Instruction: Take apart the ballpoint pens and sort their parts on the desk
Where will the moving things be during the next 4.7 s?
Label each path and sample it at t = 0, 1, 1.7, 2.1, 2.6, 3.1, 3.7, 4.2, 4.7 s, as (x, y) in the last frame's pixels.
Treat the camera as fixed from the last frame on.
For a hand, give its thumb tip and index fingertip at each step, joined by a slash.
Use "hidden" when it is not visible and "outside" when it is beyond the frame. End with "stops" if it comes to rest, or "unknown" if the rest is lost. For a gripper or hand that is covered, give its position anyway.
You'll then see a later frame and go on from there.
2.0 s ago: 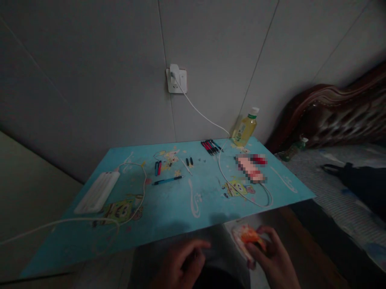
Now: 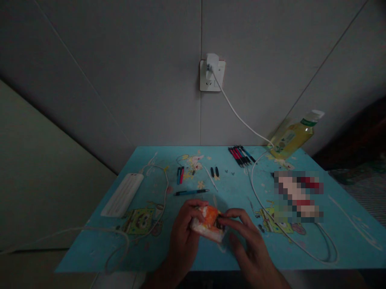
orange and white tissue packet: (209, 222) hidden (206, 222) (205, 220) (209, 228) (201, 233) (209, 233) (198, 238) (196, 241)
white tissue sheet: hidden hidden hidden hidden hidden (211, 233) (219, 220) (230, 220) (215, 231)
right hand: (231, 234)/(220, 223) (223, 256)/(216, 258) (215, 227)/(211, 232) (218, 225)/(214, 226) (218, 221)/(217, 231) (220, 237)/(218, 243) (229, 217)/(226, 217) (245, 209)/(241, 201) (222, 224)/(220, 202)

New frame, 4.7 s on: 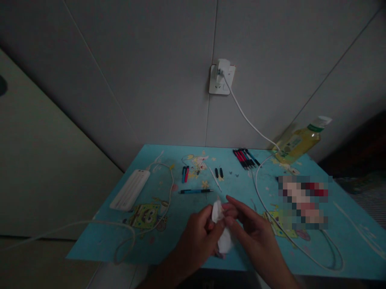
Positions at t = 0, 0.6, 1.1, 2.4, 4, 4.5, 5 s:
white tissue sheet: (221, 229) (222, 214) (220, 230) (236, 236) hidden hidden (204, 211)
left hand: (227, 222)/(224, 223) (212, 214)/(206, 222) (234, 244)/(224, 202) (238, 248)/(237, 229) unknown
right hand: (228, 222)/(227, 201) (237, 213)/(225, 217) (226, 224)/(222, 206) (251, 240)/(238, 228) unknown

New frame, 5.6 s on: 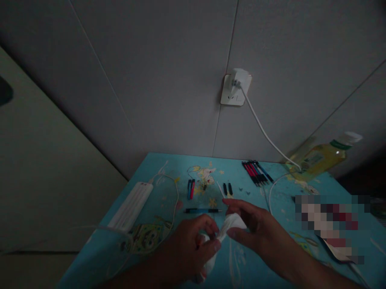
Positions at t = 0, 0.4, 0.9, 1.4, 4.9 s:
white tissue sheet: (222, 234) (221, 235) (222, 233) (225, 244) hidden
left hand: (219, 240)/(215, 237) (214, 231)/(211, 237) (214, 243)/(217, 238) (222, 250)/(217, 248) unknown
right hand: (230, 230)/(223, 205) (232, 230)/(226, 219) (233, 234)/(225, 221) (233, 245)/(230, 246) (214, 184)/(214, 185)

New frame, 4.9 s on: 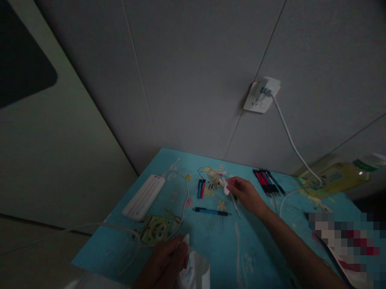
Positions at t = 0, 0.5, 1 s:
small torn piece of tissue: (225, 186) (220, 178) (219, 179)
right hand: (227, 187)/(226, 188) (222, 179)/(223, 183) (222, 183)/(224, 187)

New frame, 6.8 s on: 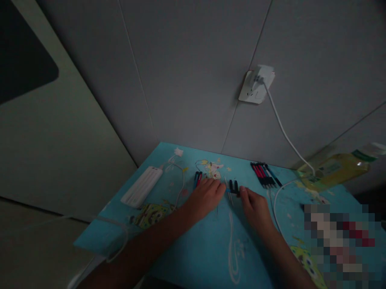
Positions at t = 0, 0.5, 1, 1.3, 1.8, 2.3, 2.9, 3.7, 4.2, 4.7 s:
blue ballpoint pen with black grip: (227, 190) (221, 199) stops
small silver pen tip cone: (227, 205) (229, 204) (232, 203) (234, 200) (233, 199) (232, 198) hidden hidden hidden hidden
left hand: (220, 193)/(220, 193) (218, 203)/(217, 201) (213, 203)/(211, 204) (213, 202)/(212, 202) (214, 202)/(212, 202) (214, 201)/(211, 202) (214, 201)/(211, 201) (215, 202)/(212, 202) (215, 202)/(215, 198) (215, 202)/(213, 201)
right hand: (240, 190)/(237, 199) (235, 198)/(233, 211) (229, 205)/(225, 201) (231, 202)/(227, 197) (234, 201)/(230, 199) (235, 200)/(232, 199) (262, 194)/(258, 192) (260, 195)/(257, 186) (255, 192)/(253, 190) (256, 189)/(253, 182)

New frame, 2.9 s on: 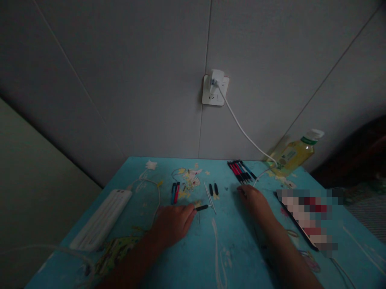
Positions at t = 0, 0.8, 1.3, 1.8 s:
right hand: (241, 192)/(238, 191) (239, 193)/(236, 185) (235, 191)/(233, 189) (235, 188)/(232, 181)

